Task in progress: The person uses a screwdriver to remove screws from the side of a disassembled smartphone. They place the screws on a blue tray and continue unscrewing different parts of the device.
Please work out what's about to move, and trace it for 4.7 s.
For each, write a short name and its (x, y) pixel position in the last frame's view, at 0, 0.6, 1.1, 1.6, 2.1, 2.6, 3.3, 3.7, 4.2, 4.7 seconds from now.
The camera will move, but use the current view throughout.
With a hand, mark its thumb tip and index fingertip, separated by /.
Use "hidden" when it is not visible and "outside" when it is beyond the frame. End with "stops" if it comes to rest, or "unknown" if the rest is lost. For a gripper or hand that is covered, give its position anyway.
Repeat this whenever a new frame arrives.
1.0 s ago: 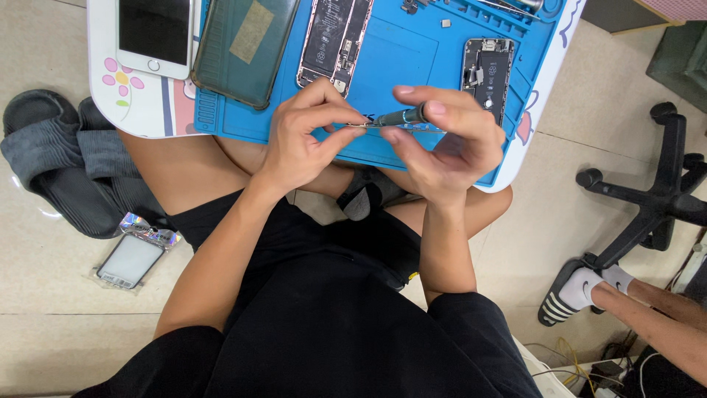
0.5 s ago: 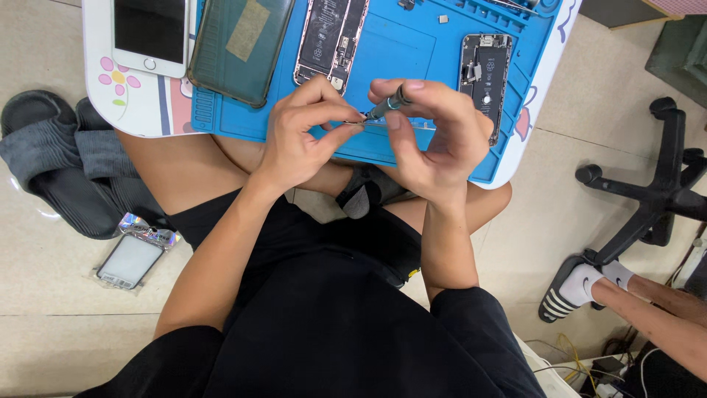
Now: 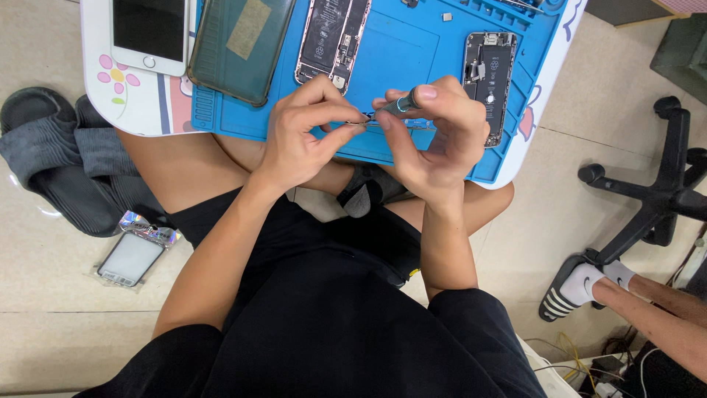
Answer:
gray and teal precision screwdriver: (398, 105) (410, 98) (407, 97) (405, 96) (407, 101) (450, 112) (469, 179) (463, 179) (464, 175) (446, 176)
white phone screen assembly: (378, 124) (379, 123) (380, 124) (383, 126) (381, 124) (384, 125) (408, 135) (413, 137) (405, 134) (402, 131)
left hand: (364, 122)/(366, 122) (364, 120)/(367, 119) (364, 120)/(367, 119) (364, 122)/(365, 122) (362, 122)/(365, 119) (365, 125)/(368, 121) (369, 141)/(373, 146) (373, 168)/(360, 164) (372, 164)/(400, 122) (373, 161)/(398, 121)
right hand: (385, 109)/(422, 97) (383, 105)/(442, 84) (390, 105)/(437, 82) (402, 109)/(435, 78) (393, 109)/(436, 87) (455, 115)/(500, 104) (459, 165)/(460, 149) (444, 163)/(439, 168) (446, 160)/(451, 148) (422, 165)/(440, 144)

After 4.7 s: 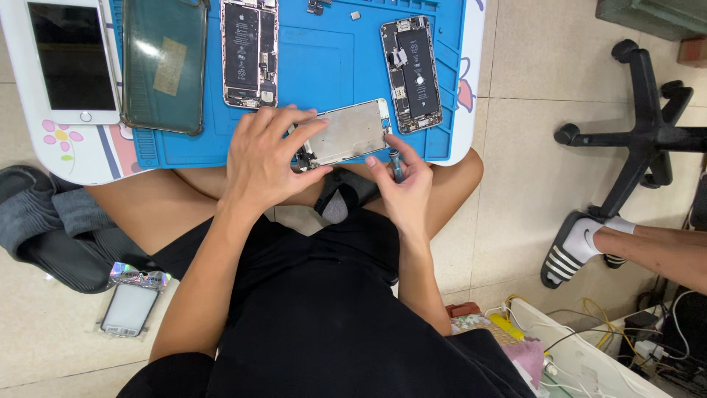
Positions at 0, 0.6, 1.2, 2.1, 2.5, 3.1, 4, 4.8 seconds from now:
gray and teal precision screwdriver: (397, 166) (404, 154) (400, 156) (388, 144) (392, 129) (410, 119) (418, 108) (416, 104)
left hand: (321, 167)/(327, 125) (320, 168)/(323, 125) (314, 164)/(320, 118) (313, 161)/(318, 114) (313, 158)/(316, 117) (313, 170)/(315, 118) (309, 171)/(312, 108) (312, 171)/(306, 101)
right hand: (370, 160)/(385, 138) (382, 154)/(385, 136) (381, 157)/(382, 139) (362, 132)/(381, 106) (367, 118)/(379, 109) (375, 119)/(384, 113) (386, 109)/(392, 99) (385, 105)/(387, 98)

